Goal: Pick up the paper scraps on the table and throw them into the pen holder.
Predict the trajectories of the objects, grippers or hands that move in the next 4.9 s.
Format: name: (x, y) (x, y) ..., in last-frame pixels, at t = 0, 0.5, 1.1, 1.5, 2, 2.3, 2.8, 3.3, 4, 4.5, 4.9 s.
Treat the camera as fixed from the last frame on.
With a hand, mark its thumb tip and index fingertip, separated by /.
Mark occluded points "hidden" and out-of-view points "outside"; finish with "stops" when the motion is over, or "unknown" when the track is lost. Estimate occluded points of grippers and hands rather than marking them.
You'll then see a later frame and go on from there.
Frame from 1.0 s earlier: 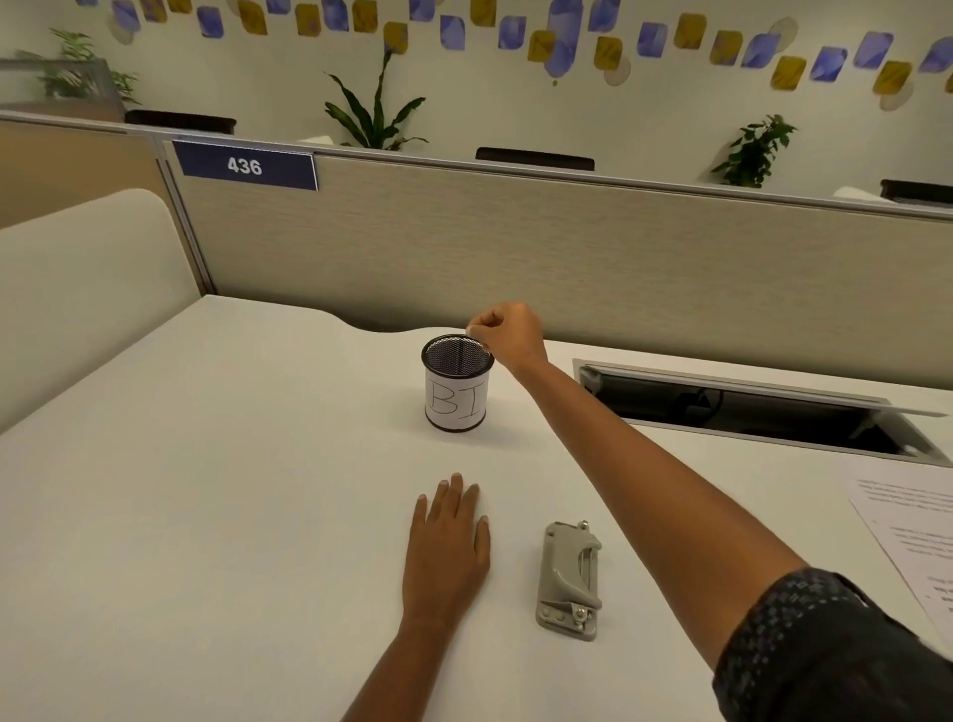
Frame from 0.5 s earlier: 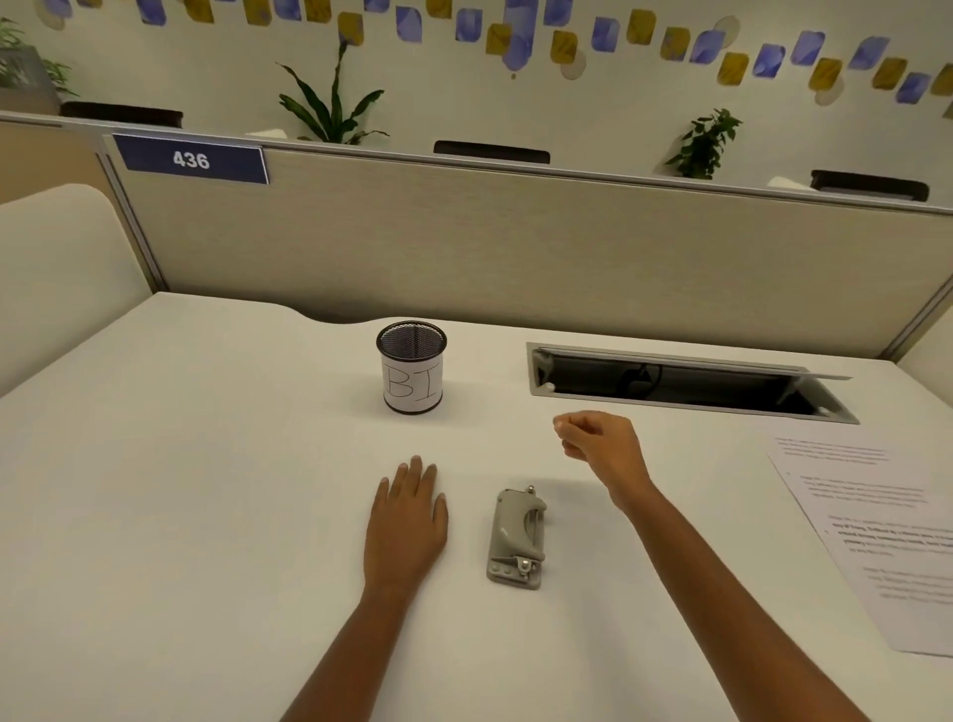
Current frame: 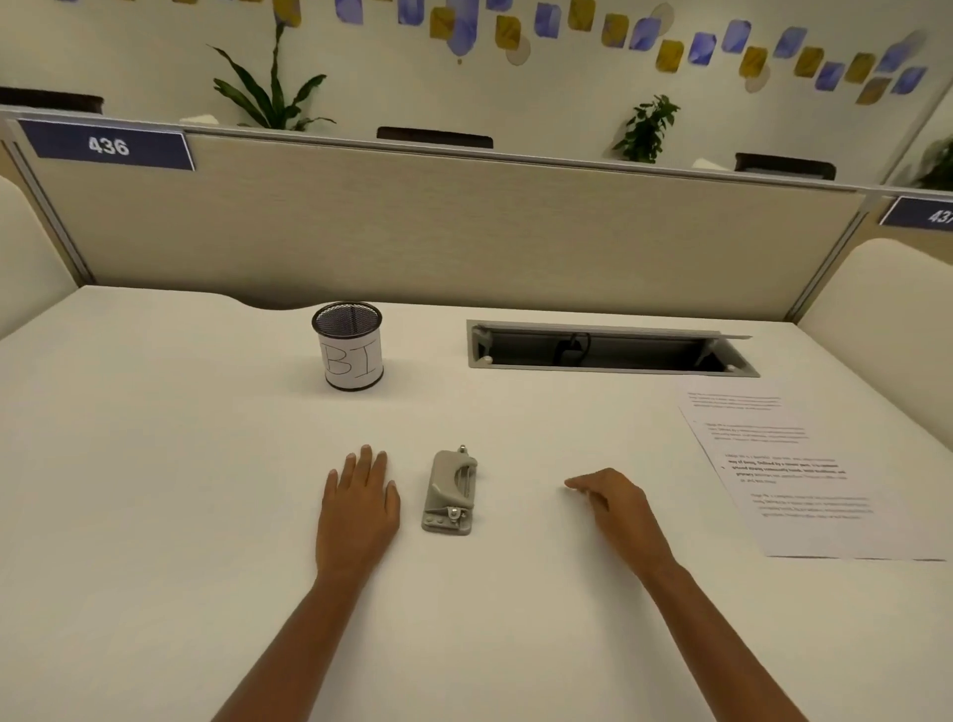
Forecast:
tiny white paper scrap: hidden hidden hidden hidden hidden hidden hidden hidden (556, 513) (458, 357) (365, 284)
left hand: (386, 479)/(377, 443) (385, 487)/(377, 454) (385, 487)/(377, 456) (384, 487)/(376, 456) (383, 485)/(377, 456) (382, 488)/(377, 463) (382, 488)/(376, 462) (382, 488)/(376, 462) (379, 483)/(378, 458) (370, 455)/(371, 426) (369, 441)/(371, 412)
right hand: (602, 496)/(571, 483) (588, 550)/(560, 532) (576, 545)/(562, 540) (589, 542)/(577, 554) (581, 532)/(576, 547) (588, 541)/(579, 551) (587, 544)/(579, 553) (602, 538)/(587, 541) (569, 517)/(577, 524) (454, 352)/(451, 359) (375, 294)/(377, 300)

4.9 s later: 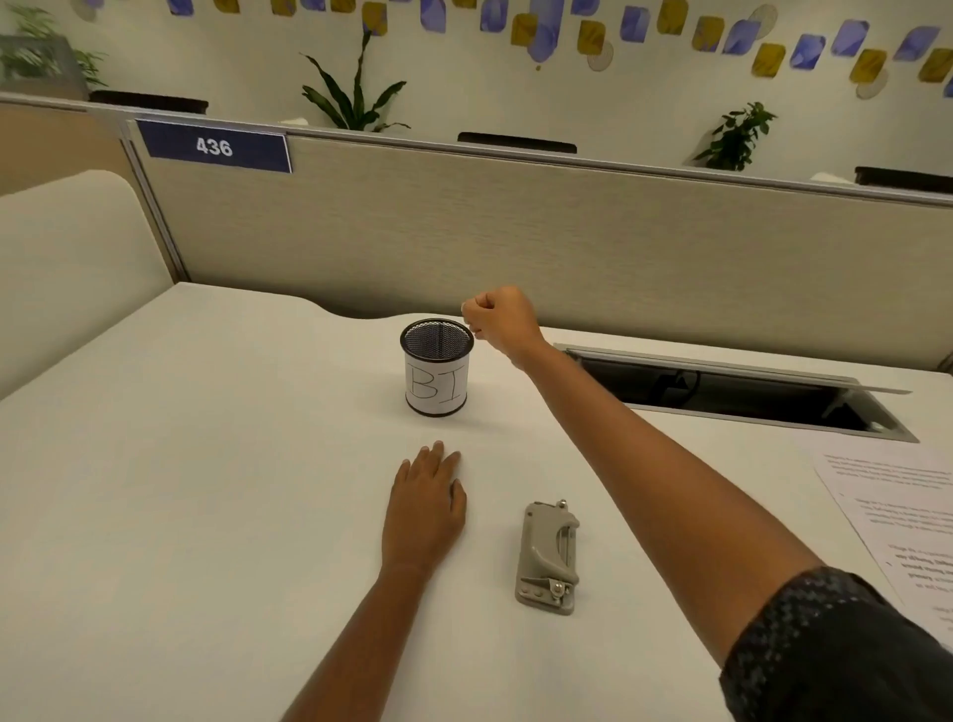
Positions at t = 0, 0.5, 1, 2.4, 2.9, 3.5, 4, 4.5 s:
tiny white paper scrap: (465, 305) (445, 321) hidden hidden hidden hidden hidden hidden
tiny white paper scrap: hidden hidden hidden hidden (665, 524) (589, 388) (438, 335) hidden
left hand: (452, 478)/(454, 443) (449, 476)/(453, 440) (451, 478)/(450, 446) (459, 514)/(458, 482) (457, 514)/(458, 483) (460, 494)/(461, 458) (459, 487)/(461, 449) (457, 486)/(458, 452)
right hand: (473, 316)/(478, 324) (455, 324)/(460, 332) (606, 440)/(598, 436) (670, 555)/(648, 551) (670, 534)/(695, 549) (586, 388)/(584, 397) (466, 323)/(467, 335) (497, 356)/(488, 360)

